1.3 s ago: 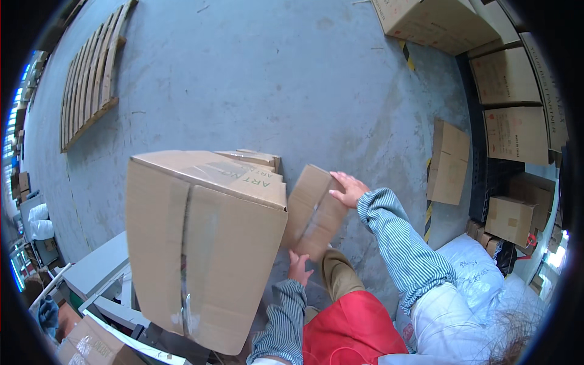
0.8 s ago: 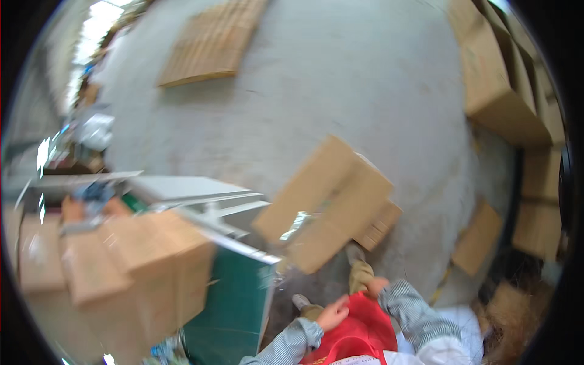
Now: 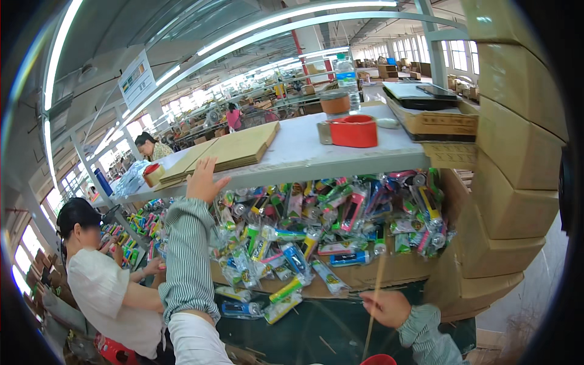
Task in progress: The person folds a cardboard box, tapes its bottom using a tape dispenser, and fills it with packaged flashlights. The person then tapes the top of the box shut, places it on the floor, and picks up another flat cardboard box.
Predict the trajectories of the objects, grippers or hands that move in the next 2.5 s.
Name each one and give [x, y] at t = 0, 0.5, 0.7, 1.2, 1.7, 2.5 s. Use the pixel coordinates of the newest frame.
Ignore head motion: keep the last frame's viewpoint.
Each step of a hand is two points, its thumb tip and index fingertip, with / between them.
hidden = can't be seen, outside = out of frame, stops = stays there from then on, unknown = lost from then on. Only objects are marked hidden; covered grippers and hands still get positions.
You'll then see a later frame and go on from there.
flat folded cardboard box: [224, 150] [224, 150] [224, 150] [224, 150] [229, 150] [223, 135]
left hand: [226, 180]/[214, 160] [217, 184]/[210, 167] [213, 183]/[209, 167] [170, 192]/[172, 175] [187, 179]/[186, 169] [205, 148]/[204, 141]
right hand: [367, 306]/[362, 297] [248, 171]/[252, 148] [254, 162]/[259, 157] [257, 161]/[260, 159] [264, 153]/[264, 145] [241, 148]/[244, 129]

